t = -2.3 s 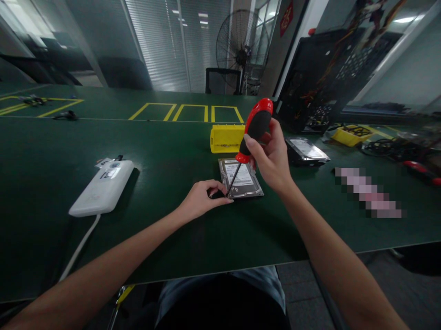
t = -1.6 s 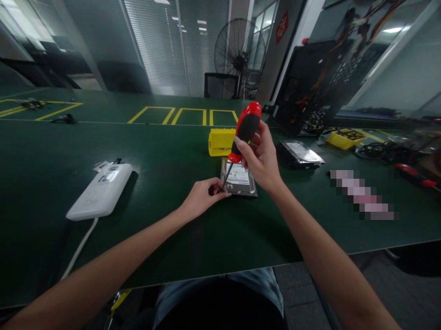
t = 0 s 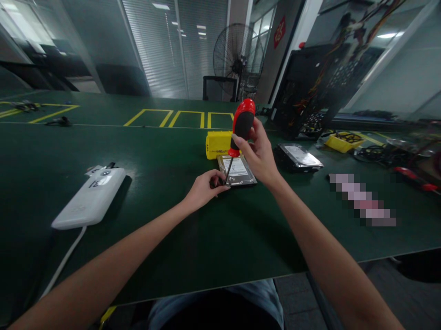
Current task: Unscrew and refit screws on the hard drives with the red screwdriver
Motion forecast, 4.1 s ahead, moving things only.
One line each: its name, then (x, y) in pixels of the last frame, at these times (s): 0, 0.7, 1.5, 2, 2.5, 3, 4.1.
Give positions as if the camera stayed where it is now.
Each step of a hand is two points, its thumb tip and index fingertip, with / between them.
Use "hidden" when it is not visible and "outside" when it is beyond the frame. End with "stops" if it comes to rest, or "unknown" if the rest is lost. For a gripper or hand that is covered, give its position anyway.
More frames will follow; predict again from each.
red and black screwdriver: (238, 137) (234, 138) (227, 134) (228, 134) (225, 135) (230, 134) (229, 134)
right hand: (236, 139)/(240, 119) (222, 142)/(229, 125) (217, 137)/(219, 120) (214, 142)/(217, 129) (215, 145)/(219, 135) (215, 144)/(219, 134) (221, 143)/(216, 137)

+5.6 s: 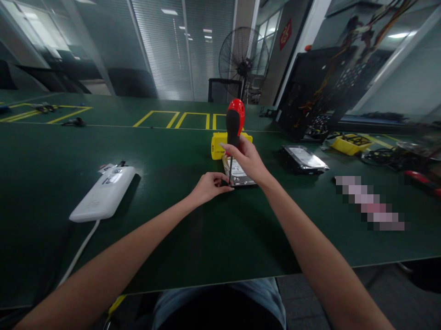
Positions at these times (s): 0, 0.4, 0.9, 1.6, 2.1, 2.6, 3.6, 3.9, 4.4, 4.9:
left hand: (233, 189)/(231, 185) (233, 189)/(231, 186) (234, 189)/(232, 186) (233, 189)/(231, 185) (233, 189)/(231, 185) (233, 189)/(232, 185) (234, 190)/(232, 186) (233, 189)/(232, 185) (233, 178)/(230, 173) (233, 177)/(230, 178)
right hand: (223, 146)/(225, 144) (221, 150)/(225, 143) (220, 147)/(228, 144) (229, 142)/(226, 147) (222, 149)/(226, 145) (218, 150)/(225, 151) (225, 148)/(229, 139) (225, 149)/(234, 140) (224, 145)/(226, 137) (225, 141)/(225, 136)

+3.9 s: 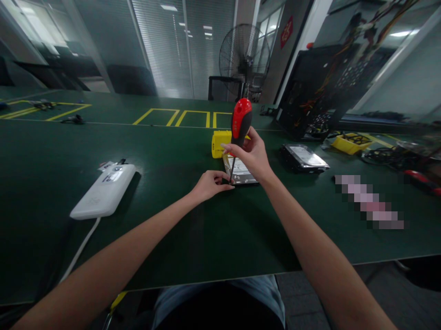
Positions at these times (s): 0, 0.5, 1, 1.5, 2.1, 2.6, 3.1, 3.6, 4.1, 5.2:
red and black screwdriver: (238, 134) (239, 131) (238, 131) (234, 132) (238, 135) (237, 135) (240, 136) (239, 136) (240, 135) (280, 182)
left hand: (234, 188)/(233, 184) (233, 176)/(230, 171) (234, 175)/(231, 176) (233, 176)/(231, 177) (229, 187)/(230, 174) (231, 188)/(229, 180) (234, 186)/(233, 183) (235, 185)/(235, 184) (231, 188)/(229, 180) (234, 189)/(224, 179)
right hand: (226, 147)/(235, 138) (225, 143)/(227, 135) (226, 139)/(226, 134) (230, 134)/(232, 124) (224, 142)/(228, 125) (226, 116)/(232, 88) (241, 109)/(230, 110) (226, 113)/(228, 113) (239, 108)/(233, 111) (259, 160)/(262, 162)

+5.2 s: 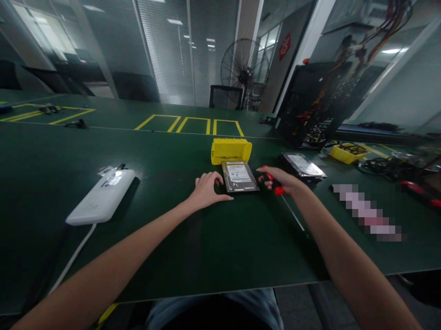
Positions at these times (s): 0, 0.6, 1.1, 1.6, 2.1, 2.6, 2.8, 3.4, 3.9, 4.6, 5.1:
red and black screwdriver: (279, 191) (280, 203) (285, 213) (277, 196) (277, 193) (272, 155) (250, 143) (236, 147) stops
silver hard drive with white label: (239, 176) (239, 182) (237, 189) (235, 179) stops
left hand: (233, 197)/(223, 186) (236, 207)/(223, 202) (222, 219)/(213, 209) (227, 203)/(217, 198) (228, 198)/(217, 195) stops
right hand: (258, 168)/(261, 170) (253, 186)/(258, 191) (254, 192)/(264, 203) (247, 180)/(256, 188) (246, 181)/(253, 187) (259, 124)/(263, 133) (248, 107)/(246, 116) (233, 112)/(231, 113) (230, 114)/(229, 118) (228, 119)/(224, 118) (220, 132)/(226, 120)

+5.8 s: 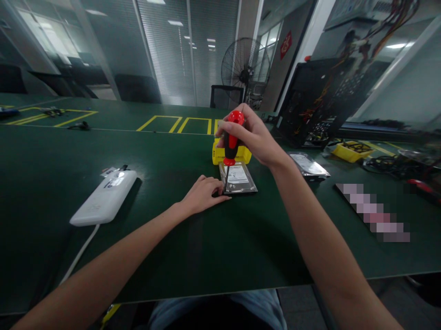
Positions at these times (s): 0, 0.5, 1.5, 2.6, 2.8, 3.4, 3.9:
right hand: (224, 122)/(226, 118) (233, 110)/(223, 117) (236, 110)/(226, 118) (240, 111)/(229, 115) (236, 113)/(227, 117) (232, 109)/(221, 117) (228, 115)/(225, 121)

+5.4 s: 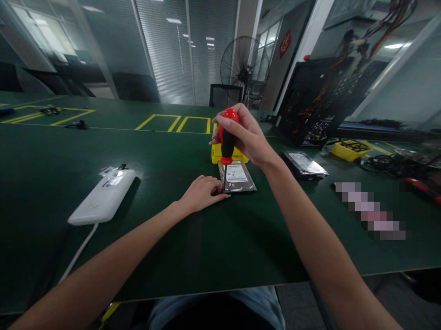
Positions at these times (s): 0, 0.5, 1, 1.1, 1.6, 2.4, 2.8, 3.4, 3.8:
red and black screwdriver: (227, 147) (230, 147) (228, 146) (228, 146) (229, 146) (229, 144) (253, 133) (273, 175) (268, 177)
right hand: (221, 120)/(223, 119) (220, 120)/(221, 114) (229, 111)/(220, 119) (226, 114)/(224, 122) (219, 118)/(219, 118) (221, 120)/(223, 123) (266, 93)/(259, 105) (263, 162)/(269, 161) (257, 154)/(257, 154)

